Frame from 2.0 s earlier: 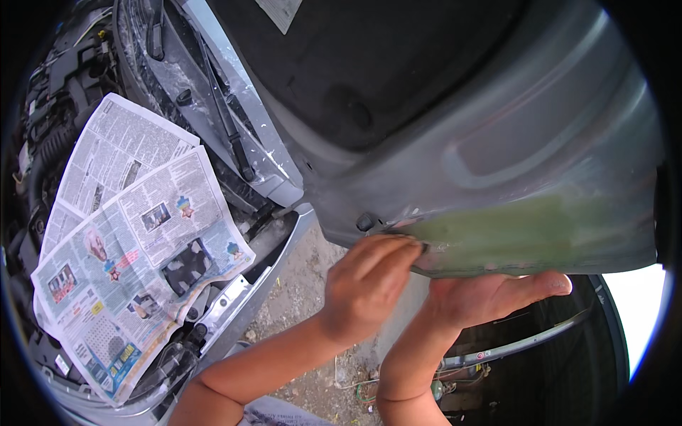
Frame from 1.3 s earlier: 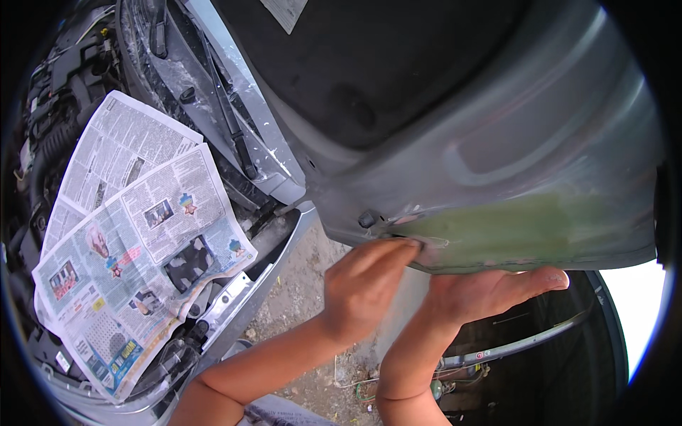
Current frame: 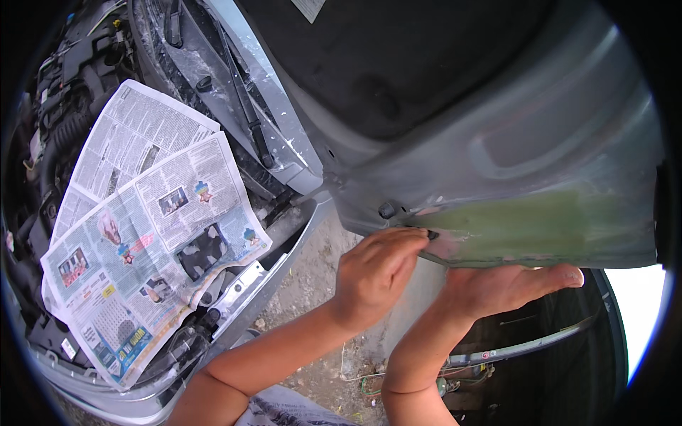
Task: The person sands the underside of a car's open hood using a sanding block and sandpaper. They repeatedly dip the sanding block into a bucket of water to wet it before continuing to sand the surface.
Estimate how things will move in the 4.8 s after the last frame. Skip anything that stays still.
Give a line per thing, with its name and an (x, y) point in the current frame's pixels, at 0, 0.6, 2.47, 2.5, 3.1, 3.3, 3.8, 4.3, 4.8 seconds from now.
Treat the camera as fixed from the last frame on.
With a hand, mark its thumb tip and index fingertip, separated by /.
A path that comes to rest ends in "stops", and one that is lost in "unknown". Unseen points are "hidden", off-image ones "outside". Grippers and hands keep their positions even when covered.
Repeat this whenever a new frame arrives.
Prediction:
small worn dark sandpaper piece: (432, 234) (440, 234) (468, 231) (469, 232) (425, 277) (411, 290) (363, 345) hidden hidden
left hand: (409, 246)/(422, 237) (413, 244)/(427, 233) (433, 247)/(447, 238) (439, 246)/(454, 237) (385, 254)/(391, 248) (396, 297)/(398, 294) (480, 336)/(484, 248) (451, 311)/(450, 229) (413, 284)/(399, 228)
right hand: (565, 296)/(558, 214) (564, 293)/(557, 214) (565, 294)/(560, 216) (566, 293)/(560, 216) (557, 295)/(562, 227) (511, 340)/(528, 268) (366, 335)/(364, 332) (319, 394)/(320, 396) (318, 395)/(319, 397)

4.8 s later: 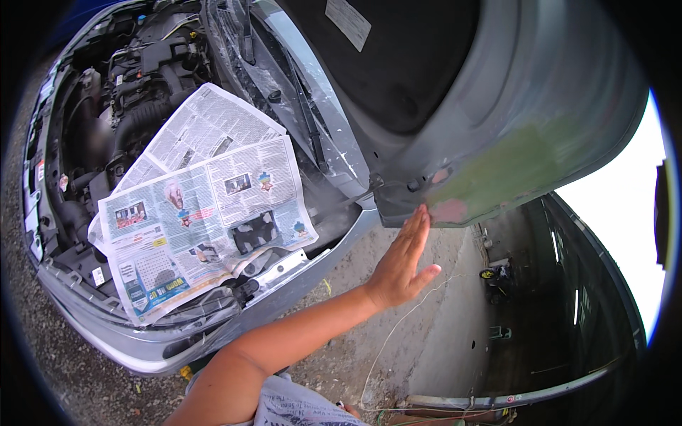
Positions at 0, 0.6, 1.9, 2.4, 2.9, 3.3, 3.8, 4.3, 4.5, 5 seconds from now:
small worn dark sandpaper piece: hidden hidden (308, 390) (269, 353) (263, 357) (308, 367) (377, 372) (377, 369) (381, 369) (388, 364)
left hand: (437, 267)/(426, 215) (444, 261)/(438, 207) (293, 360)/(290, 357) (259, 354)/(257, 350) (258, 352)/(259, 349) (305, 361)/(299, 357) (372, 377)/(373, 372) (378, 366)/(376, 361) (377, 360)/(376, 359) (389, 364)/(390, 363)
right hand: (332, 406)/(332, 409) (317, 421)/(318, 423) (306, 392)/(309, 391) (271, 355)/(268, 353) (267, 358)/(267, 357) (315, 368)/(314, 364) (385, 364)/(381, 366) (391, 366)/(390, 361) (390, 371)/(391, 365) (391, 366)/(389, 359)

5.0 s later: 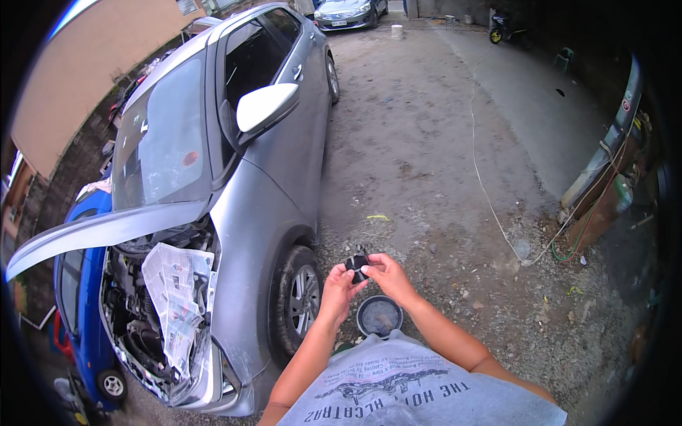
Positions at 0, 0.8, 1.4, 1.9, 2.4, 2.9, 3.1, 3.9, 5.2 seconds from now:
small worn dark sandpaper piece: (358, 267) (356, 272) (359, 288) (415, 285) (264, 302) (205, 294) (197, 283) (143, 237) (126, 227)
left hand: (352, 271)/(353, 268) (355, 275)/(356, 273) (352, 277)/(357, 281) (357, 300)/(354, 293) (260, 299)/(264, 298) (201, 291)/(206, 287) (193, 283)/(194, 280) (144, 235)/(139, 235) (137, 235)/(127, 232)
right hand: (364, 267)/(368, 258) (361, 269)/(360, 269) (360, 277)/(365, 282) (414, 288)/(419, 286) (263, 295)/(270, 298) (206, 298)/(208, 291) (201, 282)/(204, 281) (140, 234)/(135, 209) (85, 238)/(93, 197)

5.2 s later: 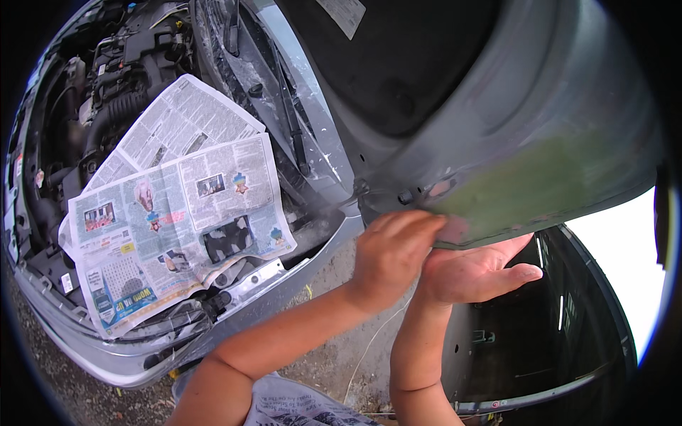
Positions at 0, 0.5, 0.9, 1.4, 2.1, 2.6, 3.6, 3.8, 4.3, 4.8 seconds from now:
small worn dark sandpaper piece: (442, 219) (428, 220) (444, 222) (439, 219) (454, 218) (440, 223) (468, 224) (455, 225) (481, 214) (452, 226)
left hand: (422, 235)/(433, 218) (420, 233)/(433, 218) (419, 233)/(435, 218) (428, 236)/(444, 220) (434, 229)/(448, 214) (426, 233)/(438, 217) (449, 237)/(469, 220) (441, 239)/(457, 224) (460, 228)/(481, 212) (439, 240)/(456, 223)

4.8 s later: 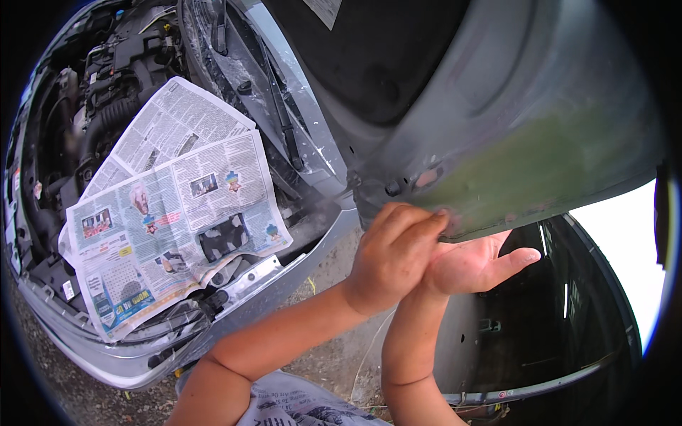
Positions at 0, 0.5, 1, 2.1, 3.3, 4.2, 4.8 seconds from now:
small worn dark sandpaper piece: (444, 216) (465, 208) hidden hidden (320, 320) (252, 366) (252, 366)
left hand: (431, 231)/(448, 213) (444, 227)/(465, 207) (413, 257)/(448, 206) (397, 271)/(433, 206) (320, 322)/(318, 314) (246, 364)/(244, 361) (247, 363)/(245, 360)
right hand: (542, 256)/(523, 178) (543, 260)/(520, 185) (538, 264)/(521, 191) (538, 266)/(529, 203) (329, 332)/(340, 312) (256, 371)/(256, 370) (255, 364)/(254, 364)

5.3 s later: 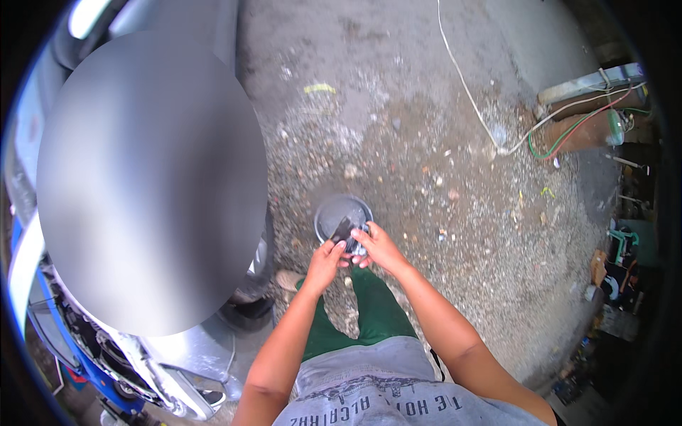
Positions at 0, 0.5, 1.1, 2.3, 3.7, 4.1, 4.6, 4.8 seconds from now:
small worn dark sandpaper piece: (350, 235) (343, 238) (345, 229) (334, 245) stops
left hand: (345, 244)/(347, 240) (310, 243)/(312, 238) (332, 241)/(327, 233) (335, 242)/(339, 244) stops
right hand: (352, 231)/(355, 233) (370, 248)/(361, 241) (341, 256)/(345, 226) (349, 215)/(351, 220) (332, 222)/(340, 218) (349, 206)/(360, 207) (342, 211)/(345, 211) (346, 218)/(346, 218)

